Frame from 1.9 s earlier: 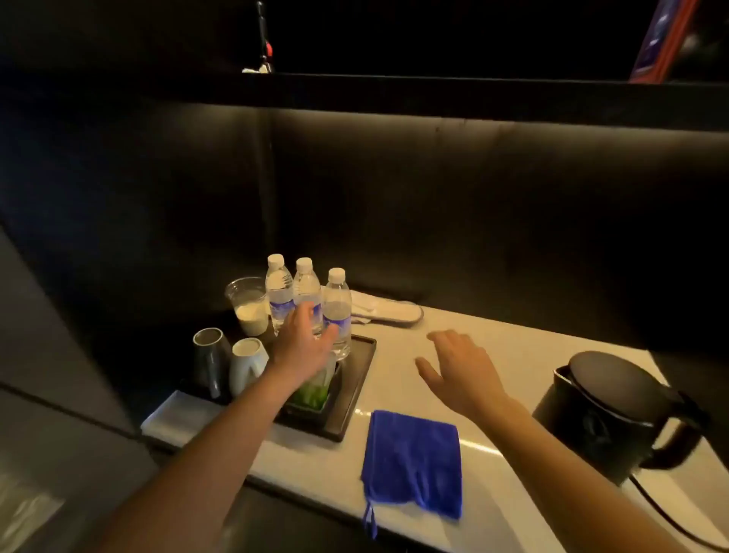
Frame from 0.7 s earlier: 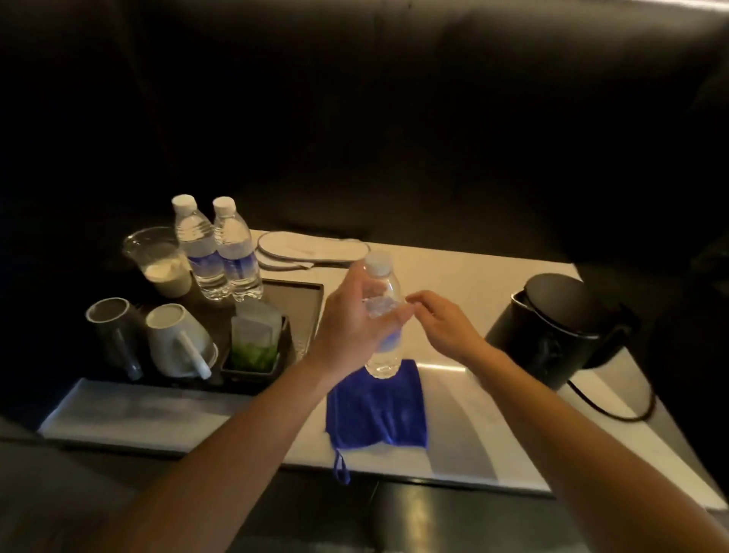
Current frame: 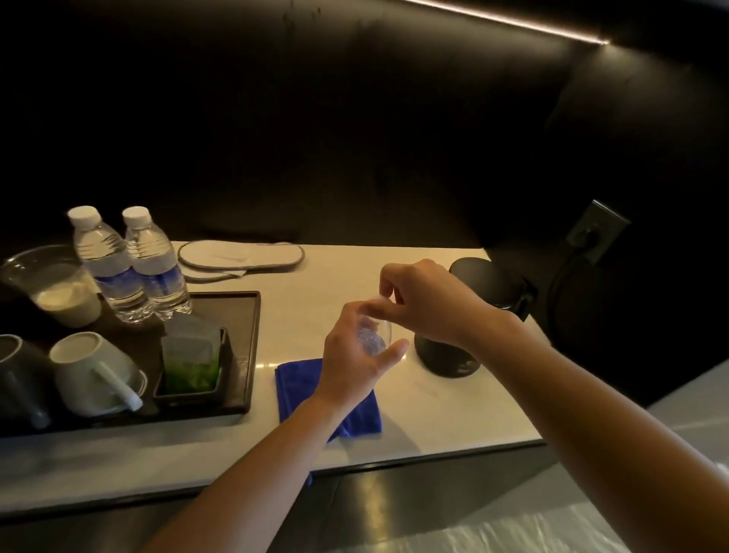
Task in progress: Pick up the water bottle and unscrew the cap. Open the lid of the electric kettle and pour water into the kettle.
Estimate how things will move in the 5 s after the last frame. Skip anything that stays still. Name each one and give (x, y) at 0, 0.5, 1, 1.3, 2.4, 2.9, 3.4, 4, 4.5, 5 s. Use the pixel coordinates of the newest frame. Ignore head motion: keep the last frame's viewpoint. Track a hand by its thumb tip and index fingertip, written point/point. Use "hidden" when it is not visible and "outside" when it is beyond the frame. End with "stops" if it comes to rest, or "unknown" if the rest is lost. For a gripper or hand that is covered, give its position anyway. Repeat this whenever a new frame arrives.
clear water bottle with blue label: (371, 340) (373, 346) (370, 351) (365, 351) (366, 349) (371, 349) (379, 341) (410, 303) (403, 296) (403, 285)
white bottle cap: (378, 307) (388, 304) (383, 292) (417, 311) (381, 356) stops
black electric kettle lid: (484, 280) (484, 280) (484, 280) (484, 280) (484, 280) (484, 280) (499, 261) (504, 259) (524, 261) (534, 253)
left hand: (410, 337)/(384, 306) (408, 335)/(381, 311) (402, 332)/(375, 313) (393, 336)/(372, 318) (392, 338)/(368, 315) (396, 342)/(367, 320) (408, 329)/(381, 307) (474, 290)/(425, 276) (463, 293)/(424, 274) (464, 300)/(423, 273)
right hand: (360, 306)/(381, 299) (376, 320)/(359, 306) (381, 304)/(362, 286) (405, 315)/(410, 303) (549, 277)/(520, 295) (535, 278)/(509, 294) (530, 282)/(500, 296) (532, 270)/(506, 300) (514, 280)/(508, 244) (530, 269)/(516, 239)

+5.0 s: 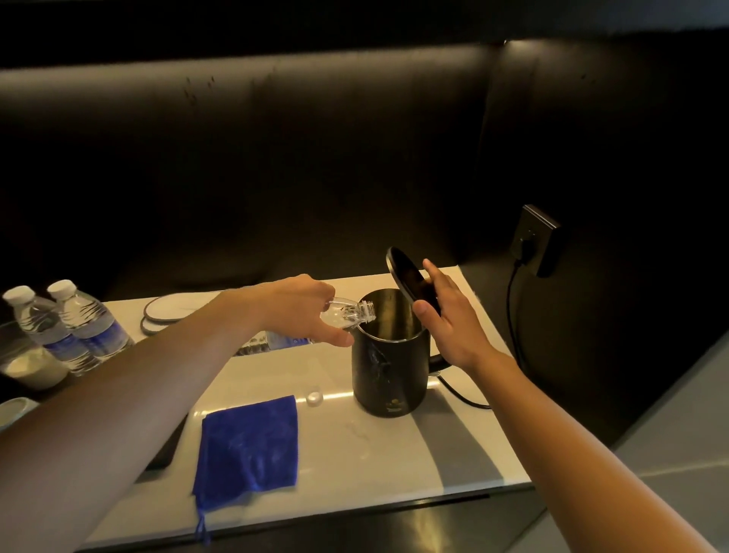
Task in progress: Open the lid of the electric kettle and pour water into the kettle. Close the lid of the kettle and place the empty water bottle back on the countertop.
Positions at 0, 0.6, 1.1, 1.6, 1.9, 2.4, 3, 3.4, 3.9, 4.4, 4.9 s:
clear water bottle with blue label: (298, 326) (303, 312) (300, 305) (299, 299) (296, 295) (294, 280) (300, 275) (299, 319) (210, 340) (204, 334) (198, 347)
black electric kettle lid: (411, 280) (412, 279) (412, 280) (412, 280) (412, 280) (413, 280) (411, 281) (406, 285) (402, 288) (399, 284) (392, 284)
left hand: (355, 337)/(332, 309) (360, 331)/(335, 303) (354, 330)/(327, 300) (352, 328)/(324, 300) (350, 325)/(320, 299) (348, 325)/(321, 294) (349, 325)/(325, 291) (350, 323)/(328, 303) (224, 311)/(211, 311) (224, 319)/(204, 306) (213, 366)/(129, 341)
right hand: (412, 297)/(423, 262) (412, 296)/(425, 263) (411, 298)/(424, 264) (413, 298)/(418, 270) (412, 298)/(419, 271) (413, 299)/(418, 270) (411, 299)/(418, 271) (407, 305)/(414, 272) (405, 312)/(412, 274) (408, 308)/(413, 274) (403, 273)/(397, 250)

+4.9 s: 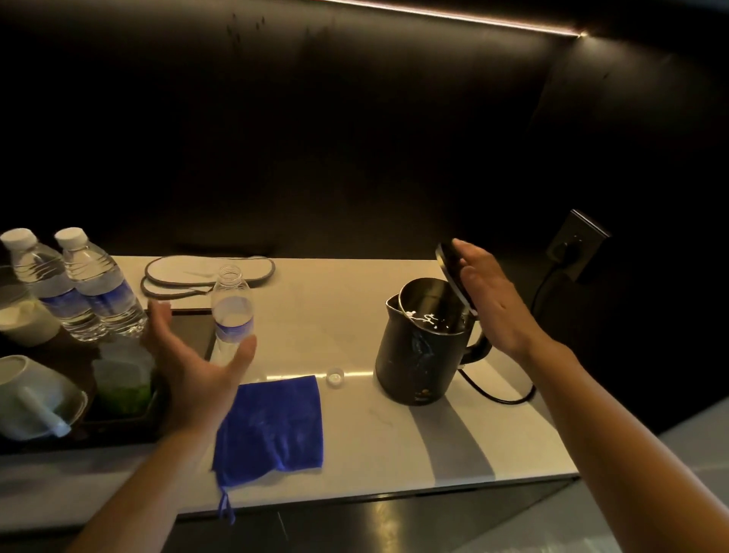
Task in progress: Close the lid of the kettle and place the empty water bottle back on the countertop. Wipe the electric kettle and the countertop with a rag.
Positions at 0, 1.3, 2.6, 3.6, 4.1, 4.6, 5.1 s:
clear water bottle with blue label: (233, 318) (340, 279) (228, 288) stops
black electric kettle lid: (456, 275) (422, 298) (424, 300) (433, 303) stops
blue rag: (270, 429) (270, 429) (270, 429) (268, 423) (251, 379) (432, 326) (391, 365)
left hand: (249, 340)/(159, 305) (326, 307)/(337, 262) (251, 304)/(221, 286) (301, 426)/(275, 387) (249, 384)/(263, 391) (433, 323)/(398, 299) (385, 369)/(383, 351)
right hand: (468, 265)/(458, 240) (409, 301)/(408, 271) (412, 302)/(412, 270) (335, 394)/(327, 377) (418, 301)/(419, 278) (417, 295)/(420, 270) (419, 294)/(421, 269)

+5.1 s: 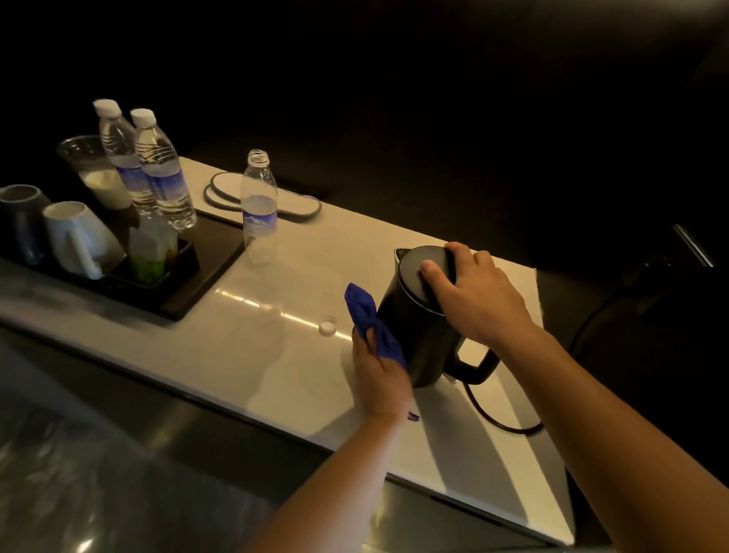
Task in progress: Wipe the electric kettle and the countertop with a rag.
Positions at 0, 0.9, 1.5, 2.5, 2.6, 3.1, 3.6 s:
blue rag: (375, 327) (376, 310) (380, 303) (295, 329) (262, 300) (256, 338) (258, 338)
left hand: (372, 331)/(378, 314) (378, 283)/(395, 295) (401, 267)/(417, 287) (284, 317)/(302, 315) (249, 298)/(266, 302) (287, 345)/(278, 306) (289, 348)/(283, 308)
right hand: (427, 262)/(448, 241) (427, 269)/(425, 236) (425, 268)/(423, 233) (427, 264)/(445, 234) (429, 263)/(445, 235) (430, 265)/(450, 237) (439, 258)/(462, 242)

